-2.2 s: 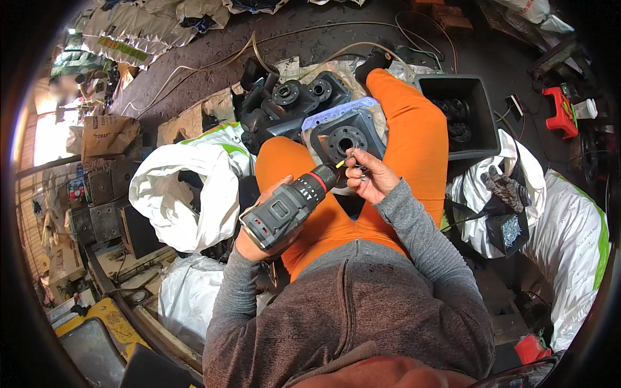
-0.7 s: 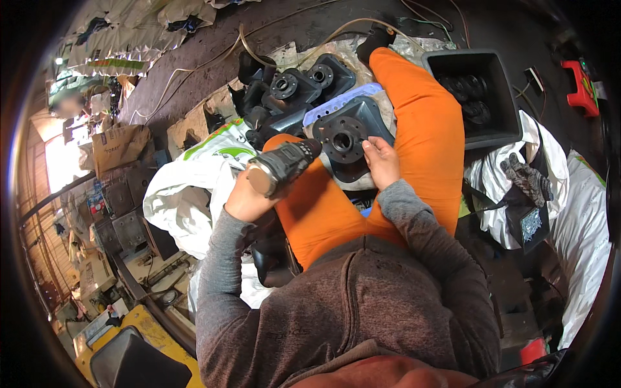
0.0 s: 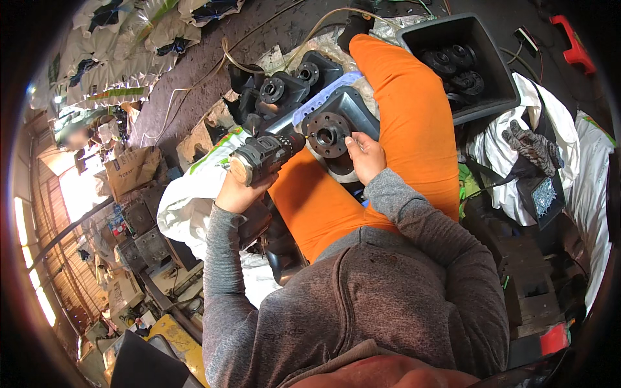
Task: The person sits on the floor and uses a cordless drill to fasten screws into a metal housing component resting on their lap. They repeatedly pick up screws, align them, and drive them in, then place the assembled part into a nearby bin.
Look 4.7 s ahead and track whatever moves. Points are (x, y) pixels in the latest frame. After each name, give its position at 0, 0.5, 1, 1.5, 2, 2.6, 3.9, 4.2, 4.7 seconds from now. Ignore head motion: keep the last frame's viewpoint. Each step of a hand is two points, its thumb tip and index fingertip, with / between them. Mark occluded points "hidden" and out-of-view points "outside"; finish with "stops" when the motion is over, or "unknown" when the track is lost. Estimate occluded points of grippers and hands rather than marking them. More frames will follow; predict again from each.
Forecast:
grey cordless drill: (262, 157) (259, 153) (278, 149) (285, 151) (256, 165) (287, 216) (276, 215) (285, 217) (288, 218)
handful of silver screws: hidden hidden (364, 145) hidden hidden (365, 167) (359, 184) (356, 186) (358, 180)
left hand: (274, 182)/(268, 163) (271, 175)/(268, 158) (280, 173)/(277, 146) (285, 169)/(287, 138) (268, 188)/(263, 171) (302, 231)/(299, 204) (291, 232)/(284, 205) (295, 237)/(290, 204) (297, 229)/(290, 199)
right hand: (346, 140)/(350, 136) (345, 143)/(350, 140) (352, 141)/(359, 141) (356, 140)/(363, 143) (348, 136)/(354, 140) (366, 145)/(347, 141) (348, 171)/(337, 170) (343, 172)/(334, 170) (349, 159)/(343, 160)

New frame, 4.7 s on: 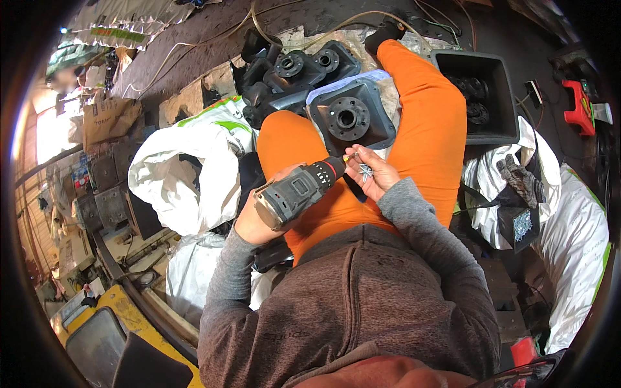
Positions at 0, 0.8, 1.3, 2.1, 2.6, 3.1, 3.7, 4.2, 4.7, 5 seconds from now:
grey cordless drill: (295, 193) (300, 187) (319, 106) (355, 97) (333, 128) (332, 141) (300, 196) (299, 200) (284, 195) (281, 192)
black square horn housing with round flange: (349, 117) (349, 117) (356, 117) (365, 123) (349, 118) (343, 122) (348, 118) stops
handful of silver screws: (365, 172) (366, 172) hidden hidden (362, 153) (360, 155) (367, 164) (364, 162) (358, 166) (357, 170)
left hand: (300, 208)/(303, 172) (302, 205)/(309, 164) (312, 136)/(317, 112) (334, 118)/(337, 103) (318, 150)/(329, 122) (328, 160)/(340, 125) (305, 217)/(311, 179) (303, 221)/(307, 183) (287, 221)/(291, 180) (286, 218)/(288, 182)
right hand: (362, 149)/(355, 149) (365, 148)/(353, 145) (364, 139)/(359, 142) (351, 140)/(350, 145) (349, 142)/(347, 144) (347, 145)/(348, 146) (370, 146)/(355, 139) (365, 144)/(357, 141) (359, 146)/(345, 147) (352, 153)/(341, 150)

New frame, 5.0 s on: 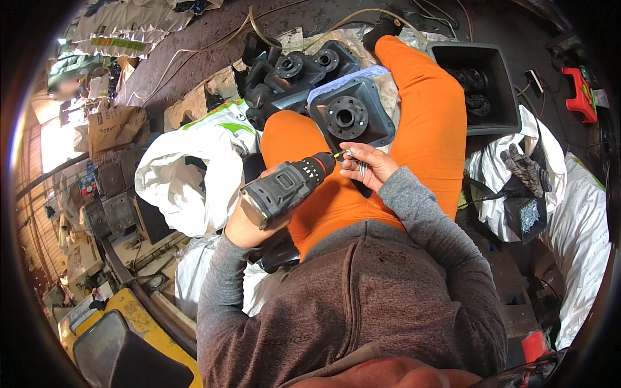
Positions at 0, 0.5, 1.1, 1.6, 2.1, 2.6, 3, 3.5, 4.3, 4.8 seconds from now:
grey cordless drill: (284, 188) (277, 187) (279, 185) (286, 194) (287, 163) (301, 153) (303, 161) (299, 168) (284, 175) (274, 144)
handful of silver screws: (360, 166) (362, 165) (357, 162) (353, 166) (367, 167) (367, 154) (364, 156) (367, 153) (357, 166) (368, 154)
left hand: (290, 214)/(290, 179) (287, 215)/(283, 180) (290, 211)/(290, 176) (292, 214)/(293, 174) (292, 184)/(295, 146) (304, 167)/(309, 134) (300, 171)/(310, 143) (309, 193)/(309, 170) (294, 209)/(291, 193) (286, 175)/(285, 161)
right hand: (354, 149)/(343, 146) (353, 148)/(342, 142) (354, 146)/(347, 144) (349, 145)/(344, 146) (362, 146)/(352, 145) (363, 137)/(355, 134) (365, 139)/(355, 138) (363, 141)/(355, 131) (356, 155)/(344, 142) (363, 128)/(349, 134)

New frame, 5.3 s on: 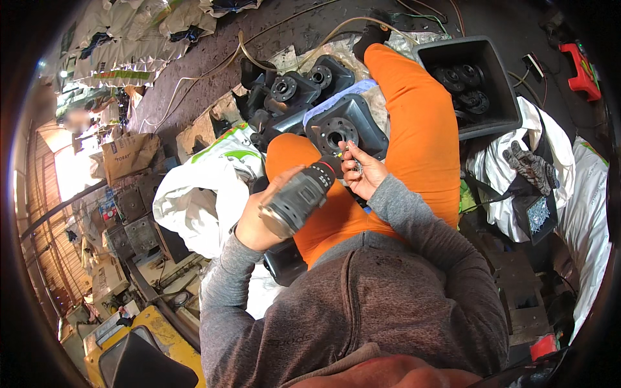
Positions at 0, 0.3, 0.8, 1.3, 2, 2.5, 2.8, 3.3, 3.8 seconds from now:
grey cordless drill: (297, 197) (284, 168) (297, 146) (305, 152) (338, 235) (310, 235) stops
black square horn housing with round flange: (343, 134) (343, 134) (346, 135) (349, 138) (343, 121) (211, 252) hidden hidden hidden
black square horn housing with round flange: hidden hidden hidden hidden hidden hidden hidden (231, 174) (181, 226)
handful of silver screws: (357, 168) (369, 170) (366, 153) (367, 161) hidden hidden hidden hidden hidden
left hand: (300, 213)/(306, 177) (291, 192)/(293, 155) (297, 165)/(299, 136) (305, 162)/(313, 130) (330, 248)/(328, 210) (213, 274)/(215, 269) (250, 269)/(249, 270) (230, 180)/(227, 183) (174, 255)/(168, 244)
right hand: (351, 143)/(341, 147) (363, 147)/(353, 144) (354, 144)/(353, 142) (352, 152)/(356, 149) (362, 130)/(367, 120) (315, 159)/(303, 156) (365, 150)/(348, 132) (387, 156)/(373, 132) (486, 124)/(479, 114)

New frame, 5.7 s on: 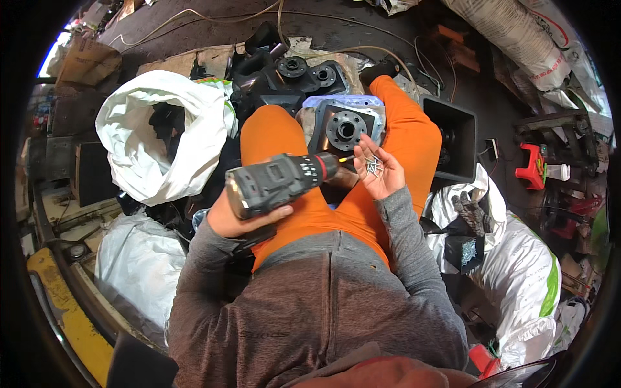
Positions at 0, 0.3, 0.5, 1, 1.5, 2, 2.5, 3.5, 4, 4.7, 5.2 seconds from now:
grey cordless drill: (275, 182) (299, 184) (299, 171) (307, 175) (300, 170) (300, 180) (299, 190) (293, 105) (296, 94) (307, 103) (310, 104)
handful of silver screws: (374, 166) (372, 171) (370, 168) (361, 170) (360, 177) (359, 173) (351, 178) hidden hidden hidden hidden
left hand: (288, 214)/(287, 171) (311, 213)/(315, 169) (313, 200)/(319, 166) (320, 203)/(325, 163) (313, 197)/(318, 158) (311, 206)/(318, 166) (301, 201)/(313, 168) (294, 129)/(299, 109) (302, 121)/(301, 104) (305, 122)/(308, 105) (307, 126)/(307, 108)
right hand: (382, 150)/(363, 137) (382, 149)/(360, 138) (379, 147)/(356, 138) (378, 143)/(347, 138) (363, 153)/(346, 146) (367, 149)/(359, 146) (361, 154)/(345, 148) (354, 132)/(353, 137) (350, 130)/(351, 136) (341, 140)/(342, 148) (342, 139)/(344, 147)

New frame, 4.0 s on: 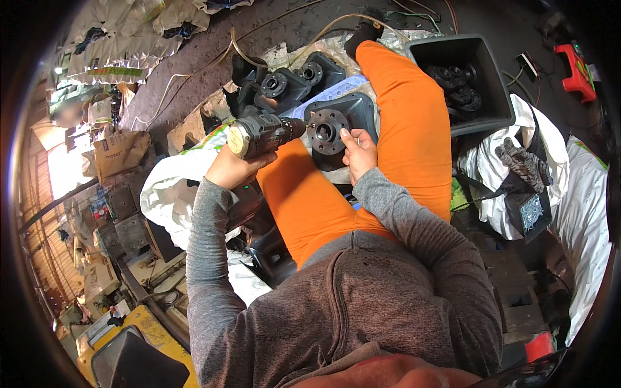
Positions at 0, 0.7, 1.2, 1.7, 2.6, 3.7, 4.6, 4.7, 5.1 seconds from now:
grey cordless drill: (262, 134) (279, 132) (282, 133) (285, 208) (280, 208) (271, 215) (271, 175) (274, 172) (281, 168)
handful of silver screws: hidden hidden hidden (374, 165) (365, 179) (352, 183) (354, 174) (353, 172) hidden
left hand: (273, 160)/(269, 142) (279, 157)/(277, 137) (284, 159)/(280, 140) (299, 230)/(295, 203) (292, 233)/(287, 204) (281, 233)/(279, 203) (276, 198)/(274, 177) (279, 195)/(275, 175) (278, 189)/(278, 169)
right hand: (341, 131)/(347, 135) (345, 140)/(353, 145) (346, 138)/(355, 143) (379, 146)/(359, 136) (357, 160)/(349, 155) (342, 160)/(338, 166) (348, 148)/(346, 153) (347, 147)/(346, 151) (344, 150)/(342, 160)

